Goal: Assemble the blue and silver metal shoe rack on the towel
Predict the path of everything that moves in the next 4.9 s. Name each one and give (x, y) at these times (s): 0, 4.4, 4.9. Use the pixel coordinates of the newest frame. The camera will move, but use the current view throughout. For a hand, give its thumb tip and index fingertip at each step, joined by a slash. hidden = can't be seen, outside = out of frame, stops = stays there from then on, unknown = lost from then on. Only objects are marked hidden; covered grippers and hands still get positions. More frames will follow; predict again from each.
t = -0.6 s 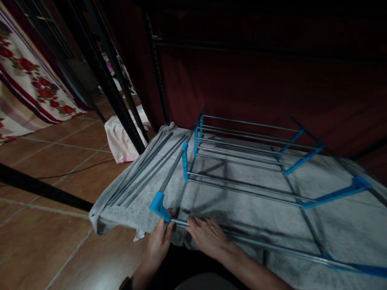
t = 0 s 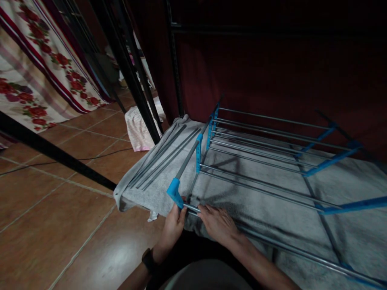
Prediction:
silver metal rod: (260, 237) (266, 232) (265, 231)
right hand: (200, 215)/(198, 212) (244, 229)/(249, 229) (251, 229)/(255, 230)

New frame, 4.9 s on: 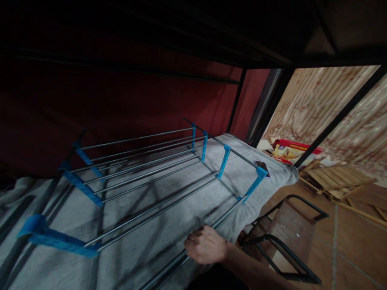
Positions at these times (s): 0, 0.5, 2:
silver metal rod: (197, 241) (189, 249) (197, 250)
right hand: (186, 255)/(190, 250) (191, 248)/(188, 252) (190, 254)/(188, 252)

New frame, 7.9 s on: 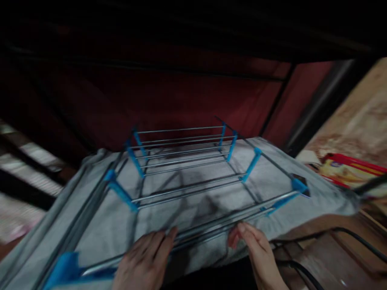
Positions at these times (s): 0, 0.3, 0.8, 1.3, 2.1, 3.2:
blue and silver shoe rack: (190, 184) (186, 191) (180, 188) (179, 193) (181, 193) (185, 190)
silver metal rod: (197, 230) (217, 223) (206, 233) (205, 233) (207, 230) (212, 227)
left hand: (156, 253)/(180, 233) (168, 248)/(181, 229) (169, 263)/(178, 241) (41, 263)/(96, 245) (57, 260)/(98, 252) (64, 255)/(90, 256)
right hand: (239, 224)/(230, 242) (198, 242)/(185, 235) (198, 243)/(186, 243) (197, 245)/(183, 241) (197, 240)/(189, 232) (193, 238)/(183, 233)

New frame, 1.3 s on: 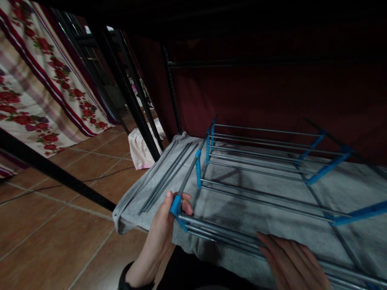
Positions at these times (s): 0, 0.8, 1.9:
silver metal rod: (284, 250) (284, 248) (301, 252)
left hand: (170, 190)/(188, 196) (174, 193)/(188, 202) (178, 192)/(185, 201)
right hand: (268, 254)/(254, 240) (266, 248)/(259, 235) (269, 244)/(257, 232)

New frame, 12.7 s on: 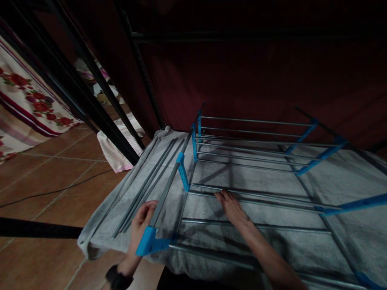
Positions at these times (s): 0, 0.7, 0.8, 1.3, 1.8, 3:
silver metal rod: (257, 199) (252, 197) (252, 197) (253, 198) (253, 198) (252, 191)
left hand: (159, 206)/(158, 204) (192, 193)/(191, 186) (192, 192)/(191, 187) (191, 192)/(192, 186) (193, 193)/(193, 185) (189, 189)/(189, 186)
right hand: (226, 201)/(215, 196) (228, 202)/(215, 193) (228, 202)/(215, 193) (226, 201)/(214, 193) (224, 200)/(213, 193) (220, 189)/(215, 188)

